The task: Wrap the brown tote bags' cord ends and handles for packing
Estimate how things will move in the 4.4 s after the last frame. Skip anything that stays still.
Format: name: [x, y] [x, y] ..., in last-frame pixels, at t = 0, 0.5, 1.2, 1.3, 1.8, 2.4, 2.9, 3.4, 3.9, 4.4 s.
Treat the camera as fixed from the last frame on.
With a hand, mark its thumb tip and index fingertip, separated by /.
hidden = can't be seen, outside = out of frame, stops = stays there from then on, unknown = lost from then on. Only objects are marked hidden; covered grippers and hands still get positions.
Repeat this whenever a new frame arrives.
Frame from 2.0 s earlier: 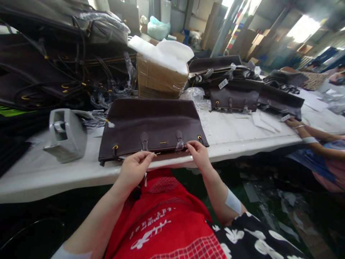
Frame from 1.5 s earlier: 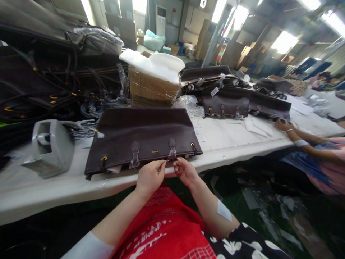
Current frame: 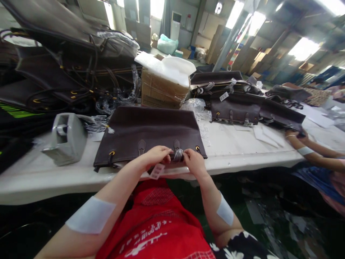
black, green and white hang tag: [157, 171] [160, 163] [162, 152] [162, 154] [163, 154] [165, 155] [167, 158] stops
left hand: [173, 151]/[175, 156] [169, 146]/[171, 150] [163, 154]/[162, 152] [163, 155]/[163, 155] [163, 157]/[163, 157] [163, 152]/[162, 154] [168, 150]/[166, 152] stops
right hand: [184, 153]/[183, 155] [184, 145]/[184, 147] [185, 143]/[186, 145] [185, 142]/[185, 145] [175, 146]/[174, 147] [170, 151]/[169, 151] [169, 151]/[168, 153] stops

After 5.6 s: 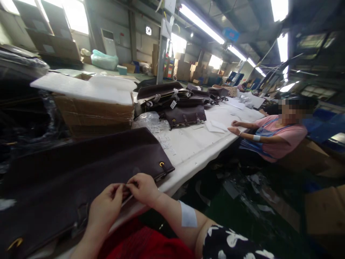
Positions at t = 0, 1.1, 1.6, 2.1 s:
brown leather tote bag: [84, 183] [84, 183] [84, 183] [73, 188]
left hand: [123, 187]/[125, 188] [124, 185]/[124, 184] [98, 209]/[101, 189] [61, 217]/[77, 196]
right hand: [128, 185]/[127, 187] [129, 185]/[128, 188] [142, 181]/[139, 177] [111, 211]/[100, 225]

